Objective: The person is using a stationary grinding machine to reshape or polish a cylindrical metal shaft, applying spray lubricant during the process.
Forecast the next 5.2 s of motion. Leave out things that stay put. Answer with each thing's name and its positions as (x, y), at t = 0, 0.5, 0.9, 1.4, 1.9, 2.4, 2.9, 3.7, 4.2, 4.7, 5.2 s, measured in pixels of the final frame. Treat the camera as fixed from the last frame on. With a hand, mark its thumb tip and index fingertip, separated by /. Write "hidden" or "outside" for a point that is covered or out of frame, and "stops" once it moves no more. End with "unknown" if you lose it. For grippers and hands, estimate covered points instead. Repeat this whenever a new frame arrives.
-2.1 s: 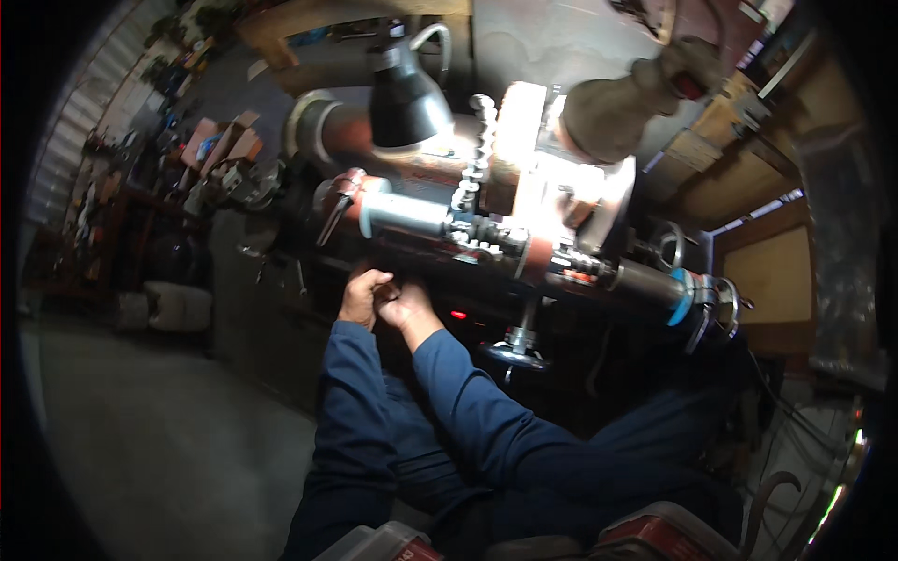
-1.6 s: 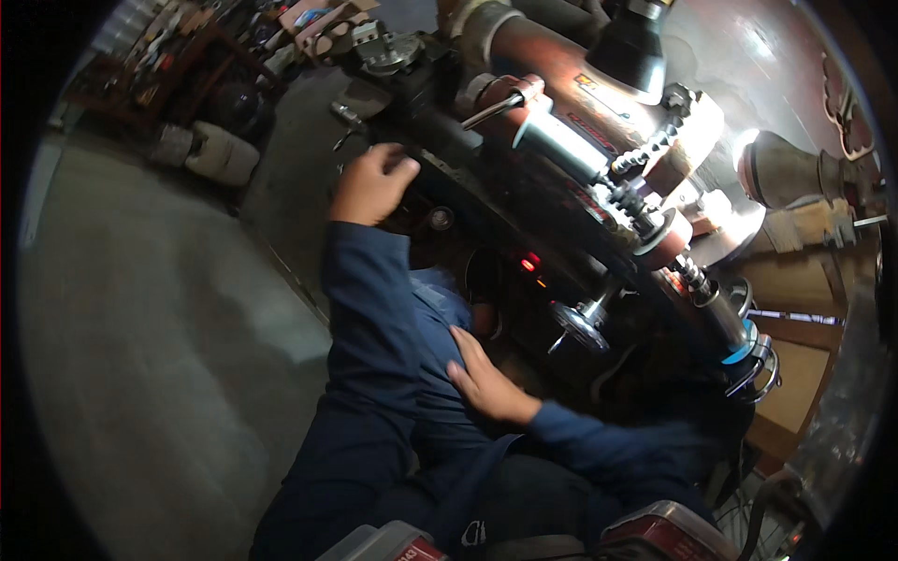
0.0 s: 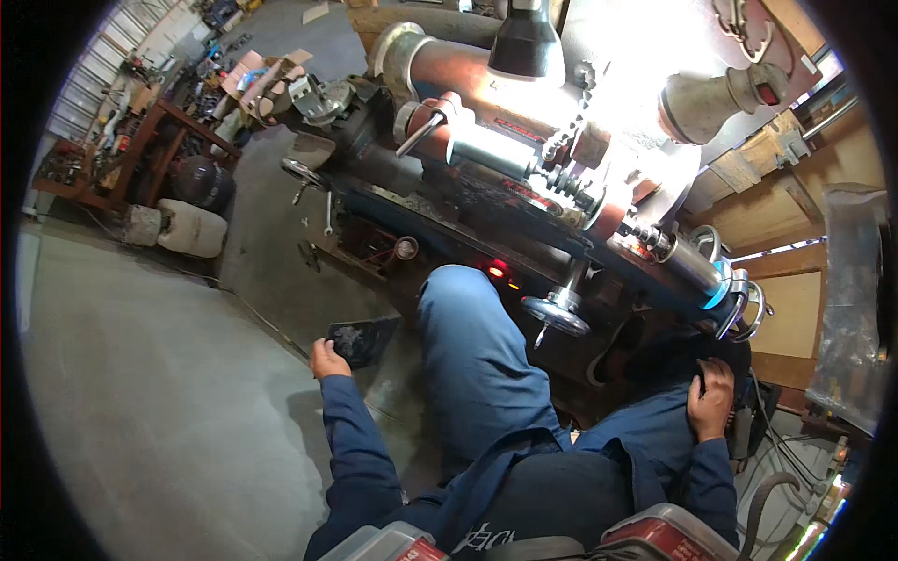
thin metal splash plate: (363, 341) (518, 284) (591, 240) (556, 248) (555, 256) (555, 256) (556, 247) (541, 248) stops
segmented coolant hose: (574, 126) (574, 126) (574, 126) (574, 126) (574, 126) (574, 126) (574, 126) (574, 126) (578, 104) (614, 102) (593, 96)
left hand: (329, 341)/(326, 339) (433, 242)/(446, 237) (573, 198)/(582, 192) (532, 209)/(543, 193) (471, 241)/(447, 208) (456, 261)/(408, 244) (526, 213)/(526, 210) (454, 204)/(443, 187) (553, 152)/(535, 136) (604, 138)/(591, 135) (589, 127)/(573, 129)
right hand: (700, 380)/(703, 362) (701, 383)/(708, 364) (704, 392)/(710, 374) (705, 388)/(711, 374) (628, 348)/(625, 350) (566, 339)/(569, 339) (595, 317)/(596, 321) (590, 303)/(601, 298) (580, 364)/(584, 351) (765, 303)/(773, 283) (759, 295)/(771, 274)

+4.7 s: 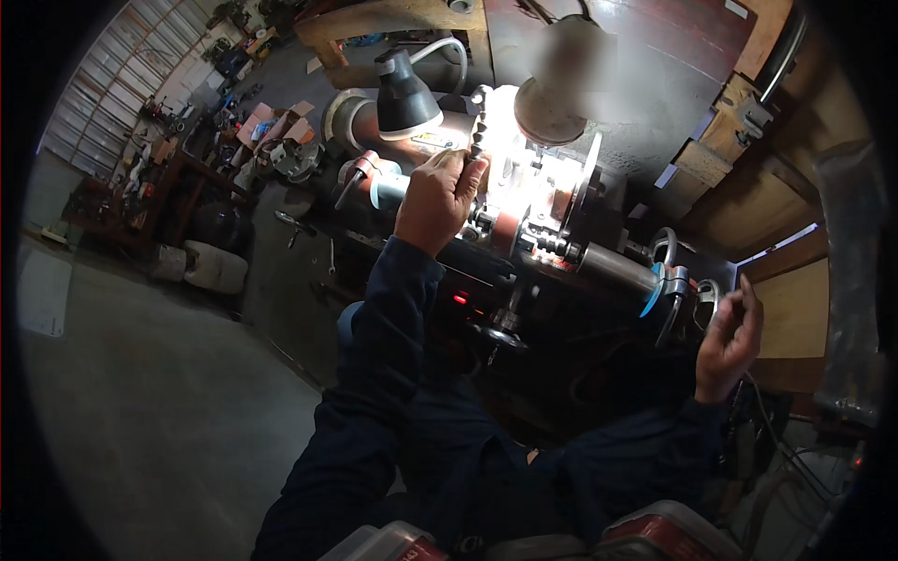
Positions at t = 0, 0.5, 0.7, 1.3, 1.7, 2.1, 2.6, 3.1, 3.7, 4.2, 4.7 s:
left hand: (482, 164)/(477, 163) (476, 156)/(467, 161) (479, 161)/(465, 165) (327, 92)/(330, 98) (465, 102)/(469, 101) (494, 132)/(496, 129) (506, 151)/(505, 147) (513, 153)/(503, 151) (396, 105)/(399, 98) (522, 370)/(486, 339) (513, 321)/(508, 322)
right hand: (721, 302)/(731, 276) (715, 293)/(726, 266) (715, 294)/(726, 268) (717, 290)/(727, 262) (712, 290)/(714, 264) (711, 289)/(711, 266) (711, 294)/(711, 272) (710, 295)/(710, 272) (713, 290)/(720, 261) (711, 309)/(725, 281) (711, 311)/(726, 288)

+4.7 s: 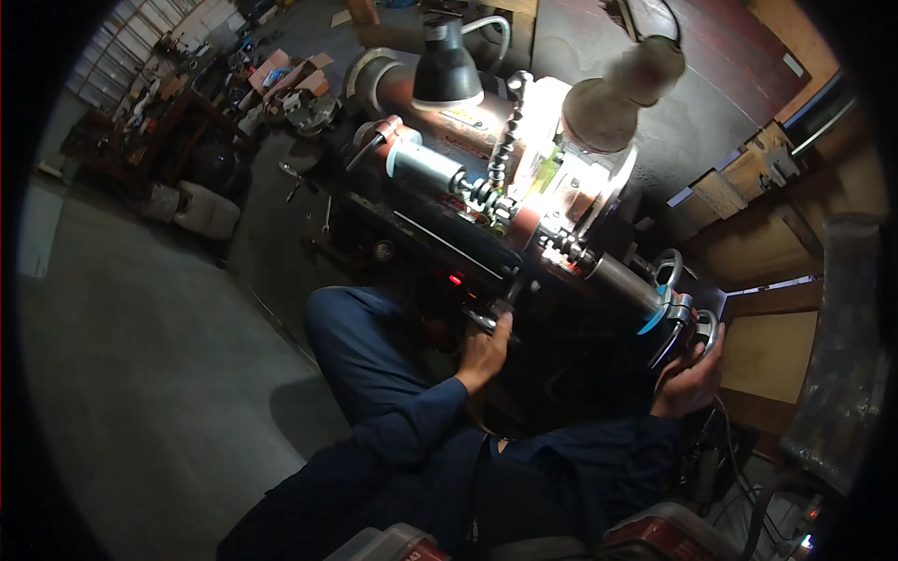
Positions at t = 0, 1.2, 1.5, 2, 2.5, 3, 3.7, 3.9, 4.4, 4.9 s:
chrome handwheel with crank handle: (490, 324) (510, 330) (504, 329) (490, 325) (497, 326) (493, 328) (493, 328) (493, 328) (492, 336) (481, 341)
left hand: (508, 314)/(501, 313) (501, 334)/(506, 335) (531, 359)/(531, 360) (510, 368)/(519, 361) (497, 332)/(493, 302) (415, 220)/(411, 208) (417, 230)/(409, 221) (482, 322)/(466, 287) (470, 329)/(474, 309) (464, 344)/(475, 335)
right hand: (705, 343)/(723, 324) (721, 322)/(726, 304) (721, 321)/(727, 304) (720, 320)/(726, 303) (718, 321)/(723, 303) (718, 320)/(724, 303) (711, 319)/(721, 306) (711, 320)/(720, 304) (713, 329)/(721, 307) (713, 334)/(721, 315)

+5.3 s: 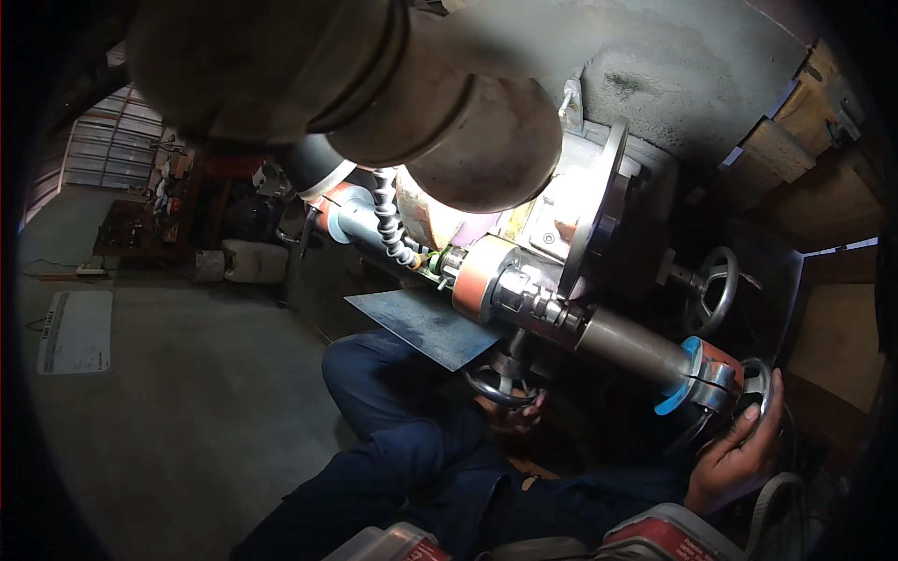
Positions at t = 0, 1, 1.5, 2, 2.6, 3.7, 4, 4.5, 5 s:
chrome spindle handwheel: (756, 393) (756, 392) (755, 392) (759, 371) (758, 380) (759, 384) (756, 393) (754, 385) (753, 393)
left hand: (511, 399)/(520, 406) (485, 374)/(489, 355) (389, 328)/(388, 311) (338, 174)/(339, 157) (338, 172)/(336, 143) (341, 174)/(341, 147) (337, 176)/(340, 156) (332, 178)/(342, 170) (335, 182)/(340, 171)
right hand: (764, 406)/(781, 371) (762, 408)/(779, 370) (765, 394)/(778, 356) (769, 356)/(768, 341) (771, 371)/(772, 348) (770, 375)/(779, 347) (762, 408)/(778, 377) (768, 372)/(769, 351) (758, 407)/(772, 377)

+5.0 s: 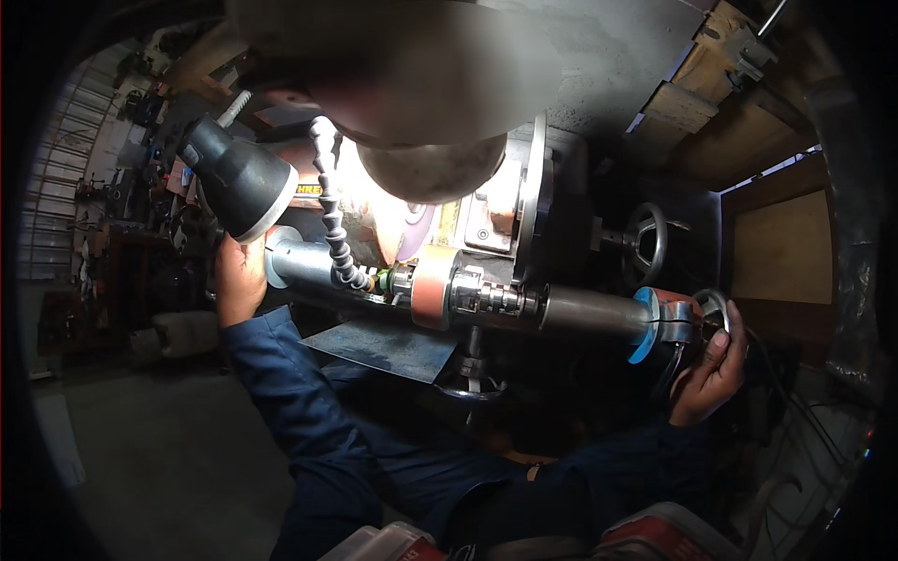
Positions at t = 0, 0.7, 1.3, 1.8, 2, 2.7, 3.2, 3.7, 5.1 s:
right hand: (722, 328)/(725, 300) (721, 319)/(719, 295) (706, 360)/(720, 335) (721, 343)/(721, 318) (721, 349)/(724, 326) (718, 356)/(726, 330) (704, 360)/(728, 334) (717, 301)/(727, 261) (719, 321)/(716, 281)

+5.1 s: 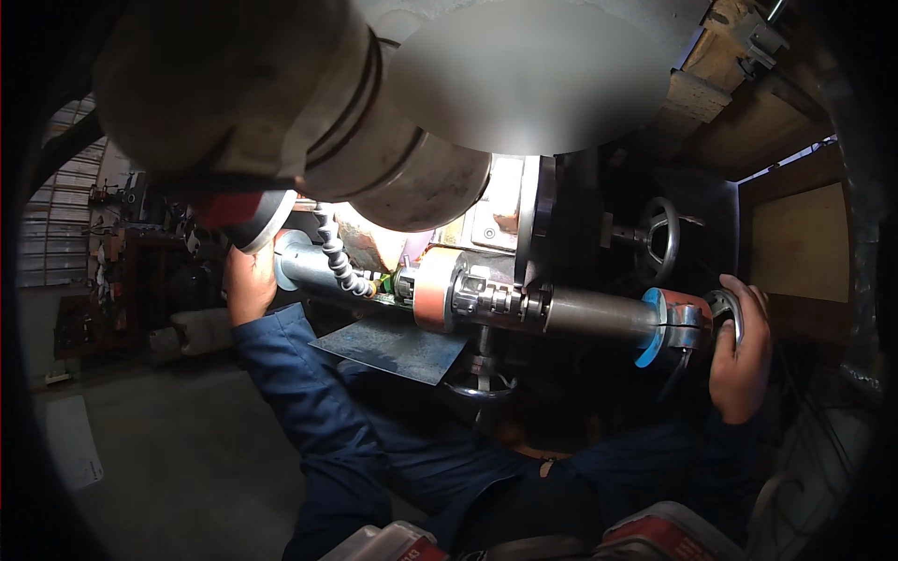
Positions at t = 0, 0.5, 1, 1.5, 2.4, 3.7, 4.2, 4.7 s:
left hand: (267, 231)/(270, 222) (272, 230)/(270, 217) (275, 222)/(260, 189) (214, 302)/(230, 301) (483, 391)/(469, 354) (461, 335)/(462, 325) (459, 342)/(471, 331) (264, 243)/(254, 224)
right hand: (731, 323)/(729, 281) (730, 340)/(739, 290) (732, 309)/(727, 282) (730, 349)/(757, 300) (732, 331)/(743, 301) (725, 302)/(729, 276) (710, 348)/(731, 327) (734, 307)/(736, 275)

